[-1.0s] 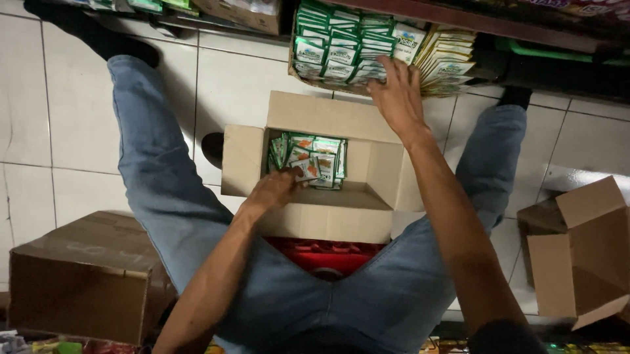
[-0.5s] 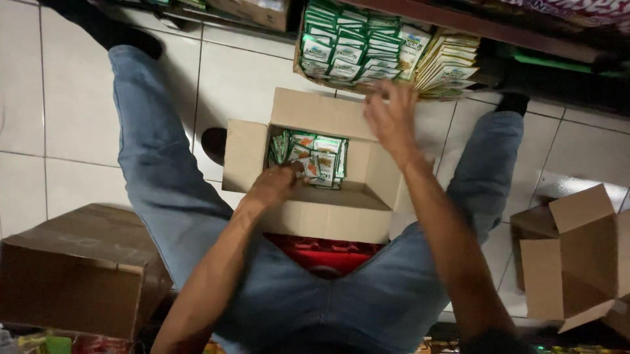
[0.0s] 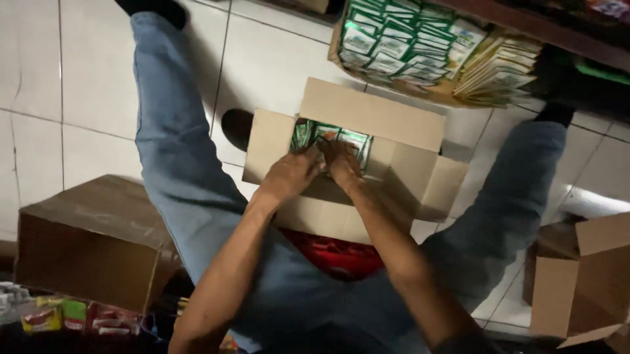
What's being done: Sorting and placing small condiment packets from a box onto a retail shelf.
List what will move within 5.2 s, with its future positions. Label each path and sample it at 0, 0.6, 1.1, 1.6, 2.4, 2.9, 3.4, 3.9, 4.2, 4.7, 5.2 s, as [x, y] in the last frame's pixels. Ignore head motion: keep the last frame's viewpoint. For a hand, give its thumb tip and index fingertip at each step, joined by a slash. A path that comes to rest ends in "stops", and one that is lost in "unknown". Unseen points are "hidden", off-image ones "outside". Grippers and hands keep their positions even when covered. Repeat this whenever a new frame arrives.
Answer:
green and white condiment packet: [349, 156] [348, 147] [346, 160] [343, 165] [430, 95] [420, 96] [419, 89] [422, 84] stops
left hand: [319, 167]/[315, 154] [321, 161]/[316, 142] [330, 170]/[328, 168] [329, 174]/[322, 173] [327, 193]/[325, 183] [336, 199]/[329, 185] [329, 197]/[327, 185] [328, 193]/[330, 178] [334, 191]/[330, 175] [332, 186]/[327, 172] [330, 186]/[329, 166]
right hand: [329, 163]/[320, 141] [345, 164]/[346, 150] [365, 176]/[349, 177] [362, 178]/[360, 166] [443, 118]/[439, 110] [427, 120]/[428, 109] [428, 115]/[420, 102] [410, 127]/[414, 115] [343, 161]/[340, 148] [323, 169]/[315, 146] [340, 159]/[333, 141]

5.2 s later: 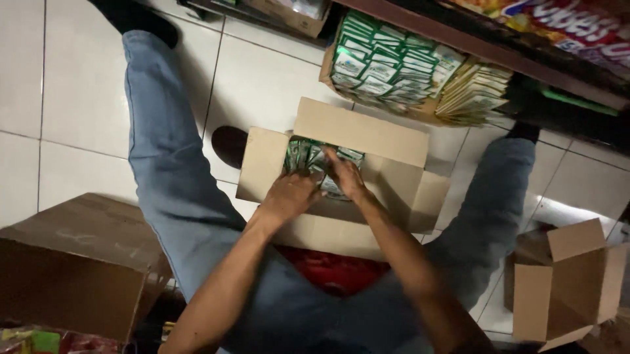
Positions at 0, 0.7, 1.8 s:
green and white condiment packet: [332, 183] [341, 175] [342, 205]
left hand: [322, 194]/[321, 176] [320, 178]/[307, 157] [339, 204]/[334, 204]
right hand: [330, 169]/[323, 152] [358, 190]/[356, 180] [331, 237]/[326, 218]

